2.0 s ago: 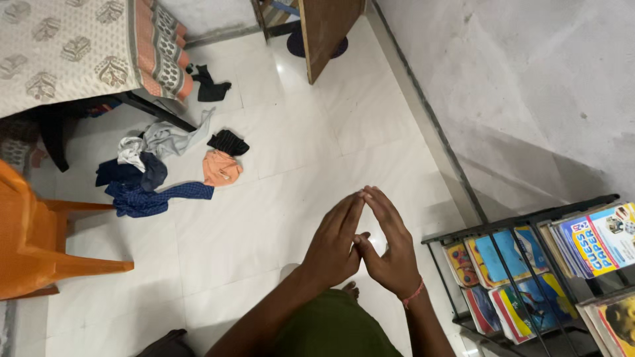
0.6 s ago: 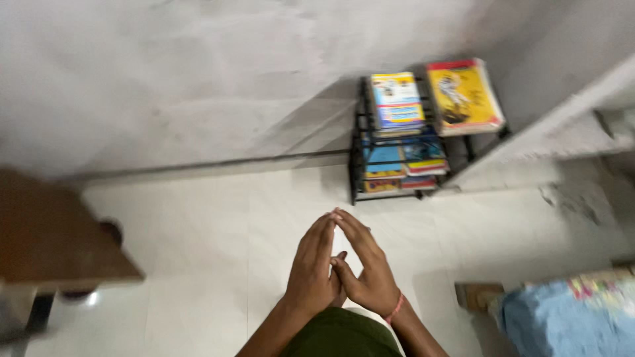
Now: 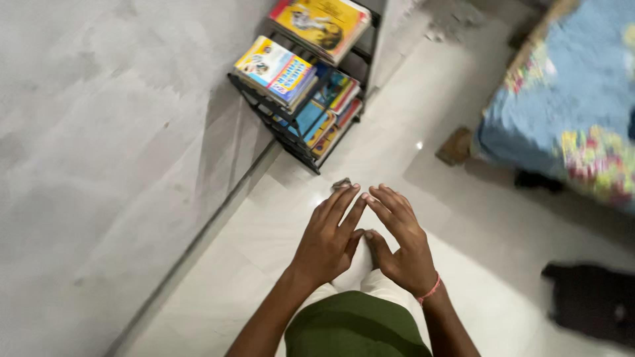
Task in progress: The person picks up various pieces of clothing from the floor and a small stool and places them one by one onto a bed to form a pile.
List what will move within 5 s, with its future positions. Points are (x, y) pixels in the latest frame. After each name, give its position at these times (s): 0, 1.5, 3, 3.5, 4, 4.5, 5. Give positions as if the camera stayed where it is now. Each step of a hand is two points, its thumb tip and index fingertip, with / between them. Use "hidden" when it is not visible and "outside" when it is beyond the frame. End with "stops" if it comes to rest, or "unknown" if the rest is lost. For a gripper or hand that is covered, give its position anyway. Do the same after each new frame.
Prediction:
left hand: (360, 232)/(363, 196) outside outside outside outside outside outside
right hand: (367, 234)/(367, 200) outside outside outside outside outside outside

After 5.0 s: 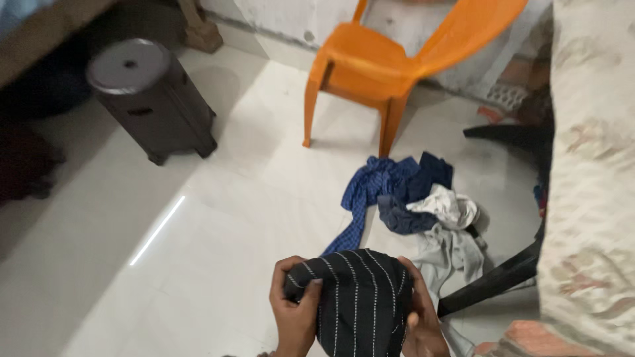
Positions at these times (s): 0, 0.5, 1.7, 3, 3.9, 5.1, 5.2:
black pinstriped garment: (357, 300) (211, 275) outside outside outside outside outside
left hand: (320, 277)/(311, 266) (36, 220)/(85, 214) unknown
right hand: (413, 306)/(398, 262) (343, 244)/(365, 204) outside outside outside outside outside

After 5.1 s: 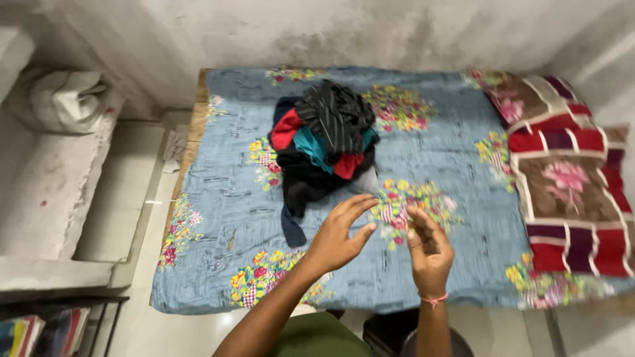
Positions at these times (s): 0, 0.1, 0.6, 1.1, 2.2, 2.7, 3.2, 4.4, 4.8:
left hand: (373, 227)/(375, 202) (379, 236)/(382, 210) (368, 314)/(387, 287) outside unknown
right hand: (409, 232)/(417, 210) (417, 244)/(425, 223) (398, 342)/(410, 325) outside unknown

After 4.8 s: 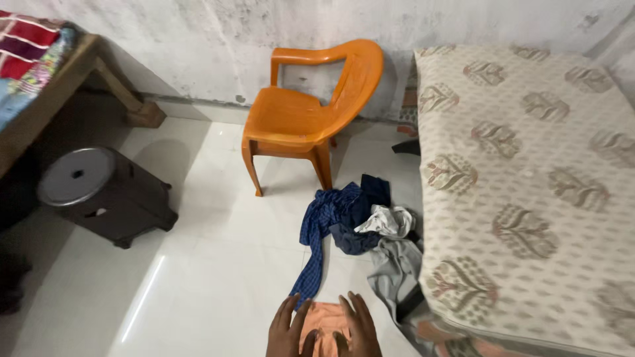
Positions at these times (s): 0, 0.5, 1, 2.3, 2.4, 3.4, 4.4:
peach garment: (324, 327) (324, 327) (324, 327) (294, 315) (281, 320) outside outside
left hand: (314, 327)/(307, 299) (323, 317)/(318, 296) (330, 323)/(319, 308) (278, 292)/(285, 300) (254, 294)/(267, 302) outside outside
right hand: (333, 327)/(344, 297) (324, 327)/(331, 299) (333, 329)/(337, 310) (306, 301)/(306, 287) (296, 301)/(296, 284) outside outside

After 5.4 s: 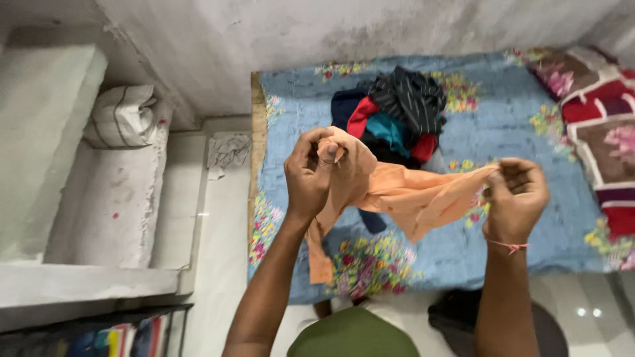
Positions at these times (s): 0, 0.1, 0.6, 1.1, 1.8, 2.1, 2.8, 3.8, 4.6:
peach garment: (392, 193) (385, 178) (366, 72) (347, 129) (347, 129) (347, 129) (347, 129) hidden hidden
left hand: (334, 144)/(332, 133) (333, 116)/(330, 108) outside (375, 105)/(373, 82) (442, 181)/(451, 155) (497, 255)/(532, 229) outside unknown
right hand: (494, 172)/(505, 164) (479, 150)/(487, 142) (444, 16)/(453, 13) (418, 113)/(417, 108) (460, 183)/(464, 172) (513, 246)/(523, 236) outside outside unknown

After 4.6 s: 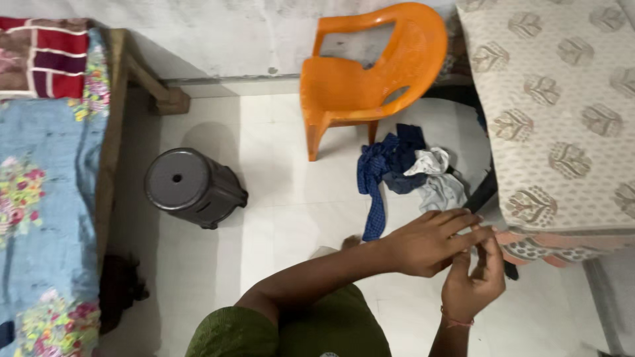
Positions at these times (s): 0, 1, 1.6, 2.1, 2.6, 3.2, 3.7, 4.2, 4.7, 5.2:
plain navy garment: (406, 145) (406, 145) (406, 145) (406, 145) (406, 145) (406, 145) (399, 155) (384, 174) (377, 177) (379, 171)
left hand: (462, 254)/(493, 228) (473, 144)/(479, 113) (406, 176)/(405, 156) (391, 178)/(391, 163) (394, 195)/(394, 178) (388, 198)/(392, 184) (391, 202)/(395, 187) (392, 189)/(385, 179) (395, 183)/(395, 176) (393, 187)/(393, 181)
right hand: (465, 246)/(487, 228) (468, 142)/(473, 119) (407, 166)/(405, 157) (391, 172)/(391, 164) (396, 192)/(395, 180) (402, 187)/(400, 174) (396, 189)/(393, 183) (404, 187)/(402, 183) (401, 192)/(396, 184) (415, 174)/(418, 169)

